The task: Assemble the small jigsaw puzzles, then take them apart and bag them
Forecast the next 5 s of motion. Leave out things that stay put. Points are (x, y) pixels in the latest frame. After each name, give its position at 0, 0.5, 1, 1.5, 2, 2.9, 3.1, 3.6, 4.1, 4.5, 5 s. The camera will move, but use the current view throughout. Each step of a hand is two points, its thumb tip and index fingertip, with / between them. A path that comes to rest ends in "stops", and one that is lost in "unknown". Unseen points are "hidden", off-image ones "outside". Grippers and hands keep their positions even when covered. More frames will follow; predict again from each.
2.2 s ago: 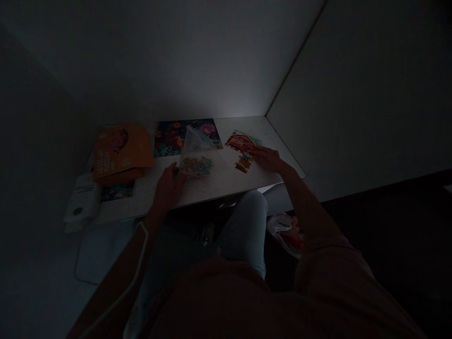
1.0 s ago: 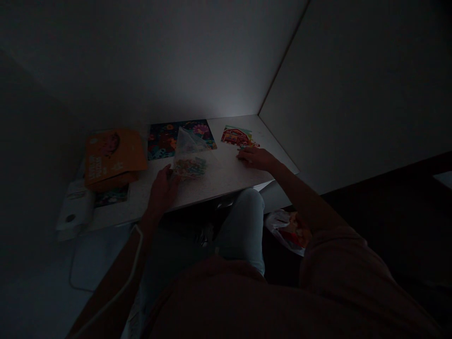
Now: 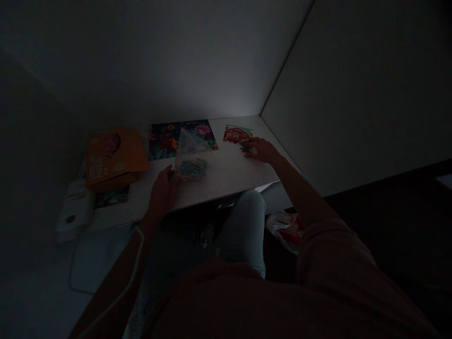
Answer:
clear plastic bag with teal-backed puzzle pieces: (191, 157) (192, 158) (191, 158) (192, 159) (193, 158) (193, 158) (193, 158) (194, 159) (191, 160) (188, 160) (202, 177)
small red and green jigsaw puzzle: (238, 135) (238, 135) (239, 135) (241, 135) (234, 158) stops
small teal-backed puzzle section: (246, 147) (247, 145) (253, 139) (257, 131) (247, 127) (214, 142) (212, 151) hidden hidden hidden hidden
left hand: (180, 177)/(172, 166) (180, 177)/(172, 166) (179, 176)/(172, 166) (179, 176)/(172, 166) (180, 176)/(172, 166) (181, 177)/(174, 166) (181, 177)/(173, 166) (181, 177)/(174, 166) (185, 182)/(177, 168) (179, 177)/(179, 173) (180, 180)/(181, 182)

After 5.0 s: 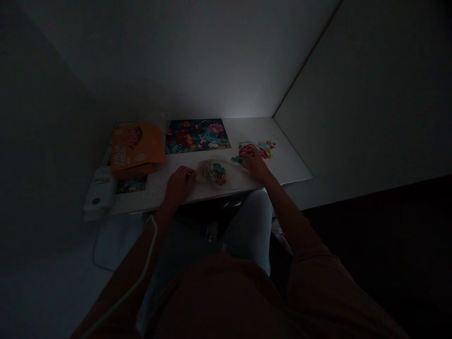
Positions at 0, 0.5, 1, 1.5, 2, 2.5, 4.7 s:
clear plastic bag with teal-backed puzzle pieces: (215, 172) (215, 172) (214, 168) (212, 154) (214, 152) (217, 151) (219, 151)
small red and green jigsaw puzzle: (256, 150) (256, 150) (256, 150) (256, 150) (256, 150) (256, 149) (268, 150)
left hand: (194, 174)/(194, 176) (194, 174)/(193, 176) (194, 173)/(193, 176) (193, 174)/(190, 173) (211, 171)/(218, 161) (214, 164)/(213, 163) (218, 162)/(219, 160)
right hand: (237, 165)/(238, 158) (242, 164)/(247, 160) (223, 182)/(219, 162) (209, 170)/(208, 122) (215, 161)/(206, 128) (249, 150)/(261, 144) (256, 157)/(263, 147)

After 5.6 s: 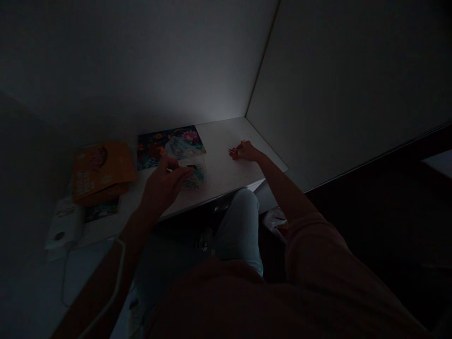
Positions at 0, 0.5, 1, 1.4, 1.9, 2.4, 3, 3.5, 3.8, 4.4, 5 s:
clear plastic bag with teal-backed puzzle pieces: (187, 163) (187, 164) (188, 165) (188, 165) (186, 161) (151, 159) (34, 140) (61, 144) stops
clear plastic bag: hidden hidden hidden hidden hidden hidden hidden hidden (108, 107) (148, 163) (141, 184)
small red and green jigsaw puzzle: (237, 152) (239, 150) (241, 148) (233, 142) hidden hidden hidden hidden hidden hidden hidden
left hand: (189, 174)/(190, 171) (189, 175)/(189, 173) (188, 177)/(189, 175) (190, 176)/(191, 174) (183, 170)/(185, 169) (133, 127)/(140, 132) outside/(8, 104) (104, 129)/(95, 106) (107, 111)/(113, 115) (156, 180)/(155, 182) (134, 188)/(134, 186)

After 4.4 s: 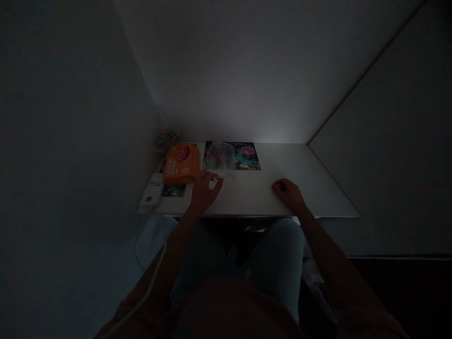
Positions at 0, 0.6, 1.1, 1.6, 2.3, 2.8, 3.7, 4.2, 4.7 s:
clear plastic bag: (220, 163) (216, 179) (210, 191) (213, 202) (216, 210) (225, 211) stops
dark floral jigsaw puzzle: (232, 155) (231, 156) (240, 170) (241, 177) (241, 178) (235, 178) (241, 177) stops
small orange-backed puzzle section: hidden hidden hidden hidden hidden hidden (254, 199) (251, 178) hidden
left hand: (221, 179)/(219, 180) (212, 180)/(210, 178) (205, 184)/(204, 185) (210, 195)/(208, 196) (214, 206)/(211, 207) (223, 209)/(223, 209) (218, 216)/(218, 218) (223, 216)/(222, 217) (221, 214)/(220, 215)
right hand: (274, 186)/(275, 187) (251, 177)/(252, 167) (246, 211)/(250, 194) (251, 215)/(248, 205) (258, 203)/(259, 202) (243, 190)/(242, 183) (249, 203)/(249, 200) (257, 177)/(256, 178) (263, 210)/(258, 196)

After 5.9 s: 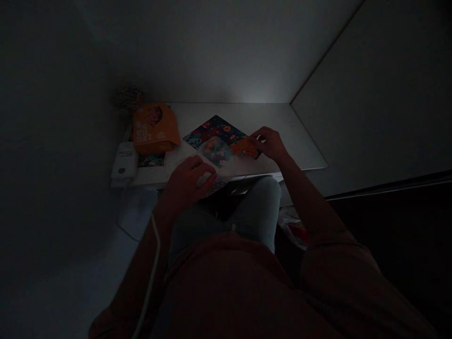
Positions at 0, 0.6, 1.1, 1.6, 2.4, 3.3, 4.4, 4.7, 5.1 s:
clear plastic bag: (216, 164) (222, 159) (224, 156) (219, 142) (196, 144) (205, 146) (197, 143) stops
large orange-backed puzzle section: (246, 147) (242, 128) (225, 117) hidden hidden hidden hidden hidden hidden
dark floral strip of puzzle pieces: hidden (256, 143) (256, 143) (256, 143) (255, 146) (251, 132) (244, 135) (243, 133) (243, 130)
left hand: (214, 175)/(213, 176) (225, 162)/(224, 162) (225, 154)/(227, 153) (219, 150)/(221, 147) (192, 149)/(192, 148) (200, 156)/(201, 155) (194, 150)/(193, 147) (195, 153)/(193, 150) (196, 154)/(196, 151)
right hand: (247, 138)/(249, 140) (246, 114)/(250, 117) (226, 95)/(232, 103) (222, 129)/(223, 125) (250, 145)/(255, 140) (245, 130)/(253, 128) (234, 146)/(242, 133) unknown

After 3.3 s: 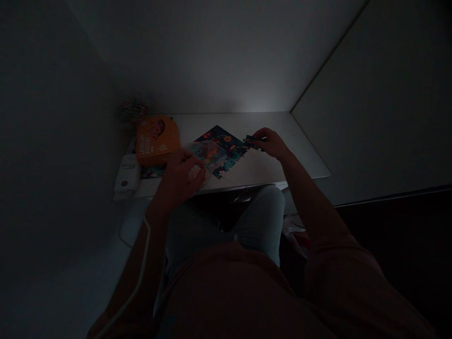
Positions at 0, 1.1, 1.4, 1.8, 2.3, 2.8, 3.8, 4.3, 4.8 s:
clear plastic bag: (206, 159) (198, 157) (197, 160) (198, 160) (198, 158) (198, 155) (199, 161) (191, 157) (185, 159)
dark floral jigsaw puzzle: (221, 151) (221, 151) (219, 151) (217, 152) (210, 147) (195, 147) stops
dark floral strip of puzzle pieces: (252, 142) (245, 144) (245, 143) (244, 140) (237, 114) (210, 84) hidden hidden hidden
left hand: (202, 169)/(202, 168) (195, 164)/(194, 161) (196, 166)/(195, 163) (197, 167)/(197, 164) (196, 167)/(197, 165) (197, 166)/(198, 165) (194, 165)/(194, 164) (178, 163)/(177, 163) (168, 161)/(166, 160)
right hand: (246, 140)/(254, 138) (236, 155)/(244, 141) unknown

